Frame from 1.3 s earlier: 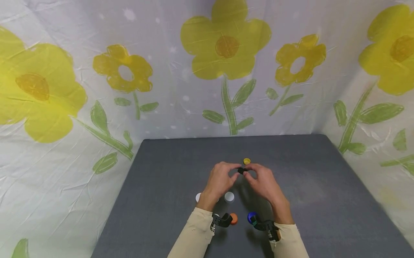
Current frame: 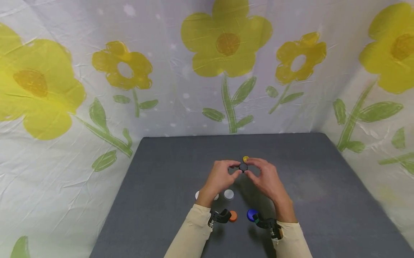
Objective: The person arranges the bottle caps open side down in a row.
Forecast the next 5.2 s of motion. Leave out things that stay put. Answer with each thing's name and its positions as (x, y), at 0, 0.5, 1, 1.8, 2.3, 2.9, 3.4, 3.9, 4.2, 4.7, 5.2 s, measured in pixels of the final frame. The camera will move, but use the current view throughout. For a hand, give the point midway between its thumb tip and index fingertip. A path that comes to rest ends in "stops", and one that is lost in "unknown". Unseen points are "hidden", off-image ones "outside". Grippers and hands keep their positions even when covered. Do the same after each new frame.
black bottle cap: (243, 167) (247, 178) (248, 185) (248, 193) stops
left hand: (238, 168) (242, 178) (242, 185) (241, 193) (238, 174) (239, 157) (240, 155) (240, 160) (242, 159) (244, 156) (245, 154)
right hand: (241, 168) (246, 179) (246, 186) (246, 193) (249, 177) (247, 157) (246, 156) (244, 160) (245, 159) (247, 157) (247, 157)

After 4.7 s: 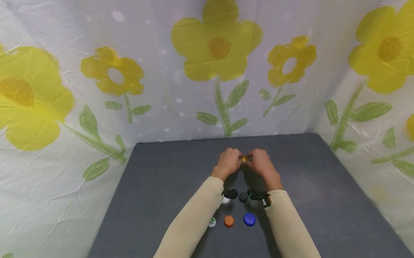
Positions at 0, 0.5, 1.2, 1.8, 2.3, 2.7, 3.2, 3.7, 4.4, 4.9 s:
yellow bottle cap: (244, 160) (244, 158) (241, 165) (239, 171) (240, 170) (238, 168) (237, 168) (242, 168) (256, 177) (259, 189)
left hand: (239, 159) (240, 158) (236, 165) (233, 170) (234, 168) (233, 168) (232, 169) (234, 166) (251, 176) (253, 188)
right hand: (242, 160) (242, 160) (239, 167) (237, 172) (237, 170) (239, 167) (236, 168) (240, 169) (254, 177) (258, 189)

